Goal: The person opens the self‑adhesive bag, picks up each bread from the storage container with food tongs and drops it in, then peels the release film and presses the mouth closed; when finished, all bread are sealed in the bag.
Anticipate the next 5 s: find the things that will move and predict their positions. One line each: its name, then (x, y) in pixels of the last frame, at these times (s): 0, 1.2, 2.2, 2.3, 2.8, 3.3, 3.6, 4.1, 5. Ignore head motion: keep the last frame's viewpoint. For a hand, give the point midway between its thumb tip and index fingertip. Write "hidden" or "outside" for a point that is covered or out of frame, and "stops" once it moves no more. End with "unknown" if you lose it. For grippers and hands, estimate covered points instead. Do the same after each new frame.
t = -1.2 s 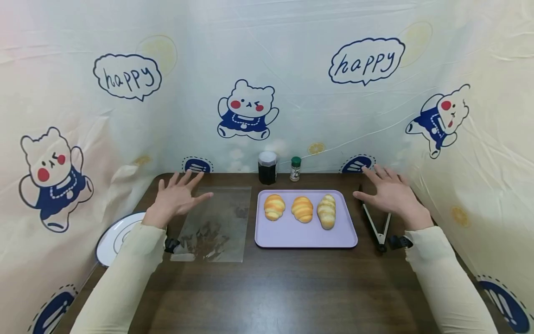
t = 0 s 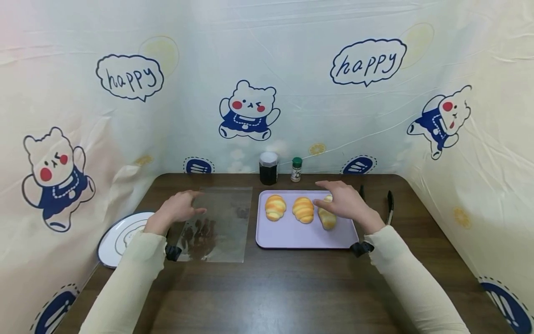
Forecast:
left hand: (196, 202) (195, 208) (194, 214) (194, 214) (195, 217) (197, 216) (195, 215) (191, 208) (210, 201)
right hand: (308, 193) (256, 210) (236, 229) (235, 229) (236, 234) (236, 235) (235, 234) (244, 221) (266, 197)

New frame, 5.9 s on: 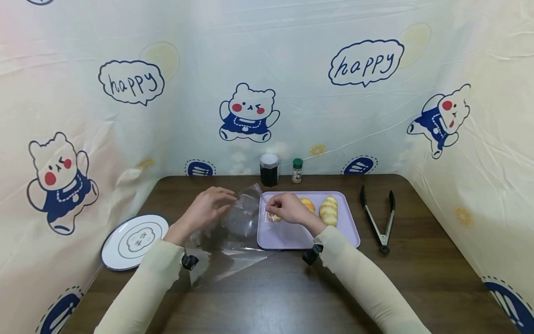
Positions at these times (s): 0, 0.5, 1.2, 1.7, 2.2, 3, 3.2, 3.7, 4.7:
clear plastic bag: (229, 236) (231, 234) (232, 232) (232, 229) (229, 222) (230, 224) (230, 224) (229, 222) (225, 219)
left hand: (224, 204) (243, 209) (253, 215) (250, 214) (244, 212) (234, 207) (237, 208) stops
right hand: (260, 211) (257, 210) (255, 210) (257, 209) (259, 209) (266, 206) (266, 207) (262, 209) (302, 200)

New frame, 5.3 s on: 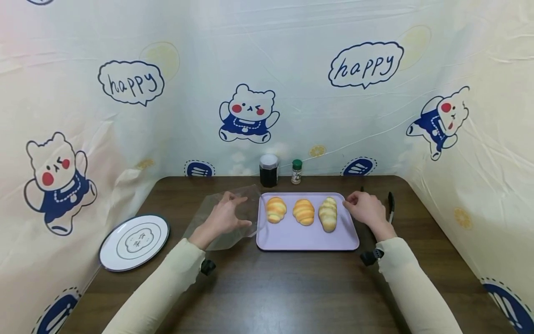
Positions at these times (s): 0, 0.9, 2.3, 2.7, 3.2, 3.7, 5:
black-tipped metal tongs: (385, 213) (380, 221) (383, 211) (378, 205) (358, 199) (331, 204) (307, 210)
right hand: (339, 202) (375, 216) (379, 222) (374, 212) (356, 205) (329, 207) (304, 213)

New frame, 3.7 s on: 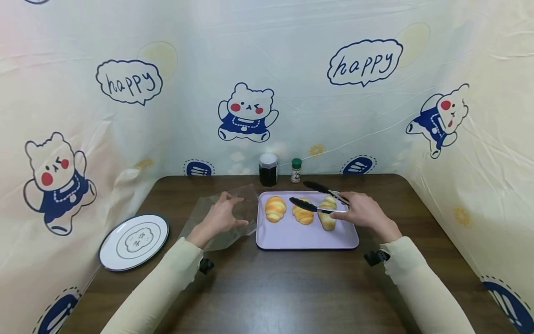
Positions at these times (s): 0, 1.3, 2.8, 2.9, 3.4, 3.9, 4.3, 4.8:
black-tipped metal tongs: (329, 203) (306, 210) (293, 202) (292, 205) (287, 209) stops
orange striped bread roll: (275, 209) (274, 209) (258, 198) (255, 200) (252, 210) (256, 210) (257, 212) (254, 215)
right hand: (329, 205) (303, 212) (299, 206) (295, 207) (290, 211) (292, 211) (292, 214) (288, 216)

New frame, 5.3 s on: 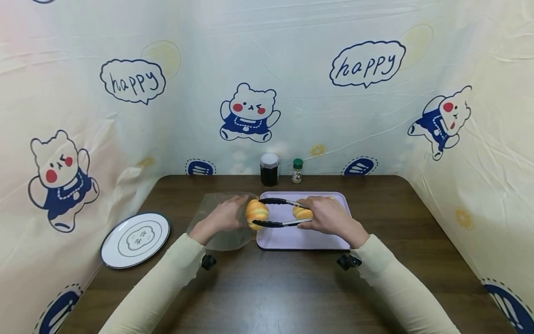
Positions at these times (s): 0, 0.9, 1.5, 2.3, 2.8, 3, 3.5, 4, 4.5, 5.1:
clear plastic bag: (224, 220) (222, 218) (220, 218) (219, 216) (220, 216) (217, 213) (216, 217) (215, 213) (214, 212) (221, 217)
black-tipped metal tongs: (290, 213) (284, 218) (284, 220) (285, 224) (284, 220) (283, 220) (281, 220) stops
orange striped bread roll: (257, 214) (253, 220) (252, 221) (249, 222) (248, 219) (248, 217) stops
right hand: (290, 216) (284, 218) (282, 222) (283, 225) (282, 223) (281, 223) (279, 223) (276, 222) stops

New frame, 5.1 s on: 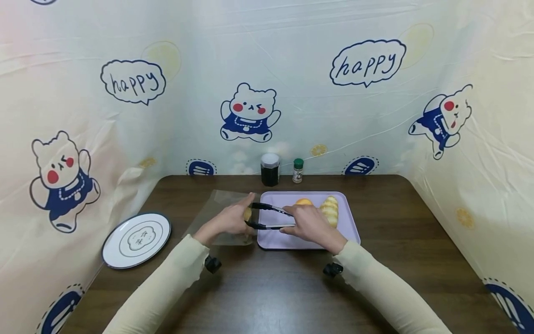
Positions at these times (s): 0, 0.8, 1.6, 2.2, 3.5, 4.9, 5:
orange striped bread roll: (246, 215) (246, 214) (243, 214) (238, 210) (234, 209) hidden hidden

